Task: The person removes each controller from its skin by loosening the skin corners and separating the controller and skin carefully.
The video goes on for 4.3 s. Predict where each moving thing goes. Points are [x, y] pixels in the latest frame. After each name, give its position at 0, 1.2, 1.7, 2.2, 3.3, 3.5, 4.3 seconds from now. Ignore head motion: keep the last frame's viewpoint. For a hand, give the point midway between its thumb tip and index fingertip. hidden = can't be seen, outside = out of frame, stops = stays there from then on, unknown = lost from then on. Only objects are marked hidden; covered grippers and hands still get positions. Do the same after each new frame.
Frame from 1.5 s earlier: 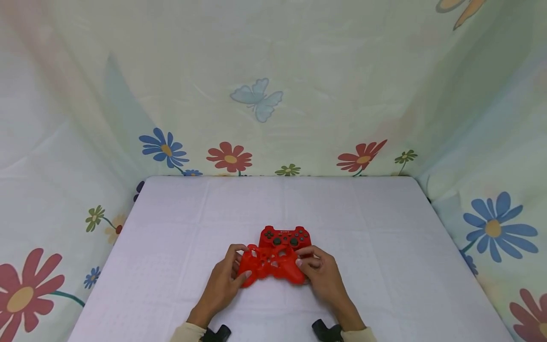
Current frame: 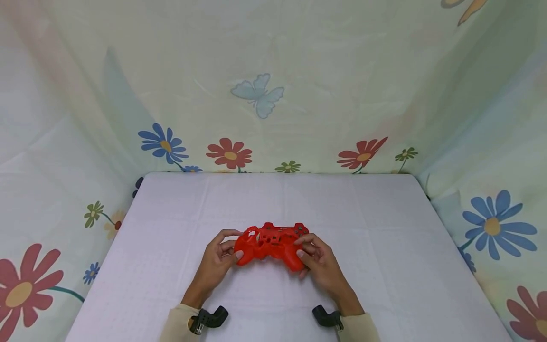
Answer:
red silicone controller skin: [270, 244] [211, 222] [202, 228] stops
left hand: [256, 243] [201, 221] [195, 227] [195, 229] [219, 219] [235, 218] [283, 227]
right hand: [309, 248] [245, 222] [232, 228] [235, 231] [240, 222] [254, 219] [297, 229]

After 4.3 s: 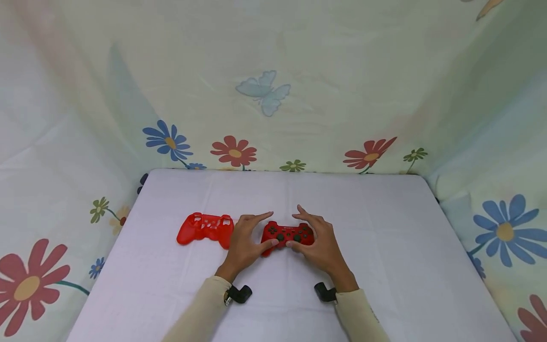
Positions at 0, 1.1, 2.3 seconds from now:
red game controller: [288, 235] [299, 233] [302, 233]
left hand: [287, 227] [297, 228] [301, 227]
right hand: [302, 229] [319, 234] [323, 234]

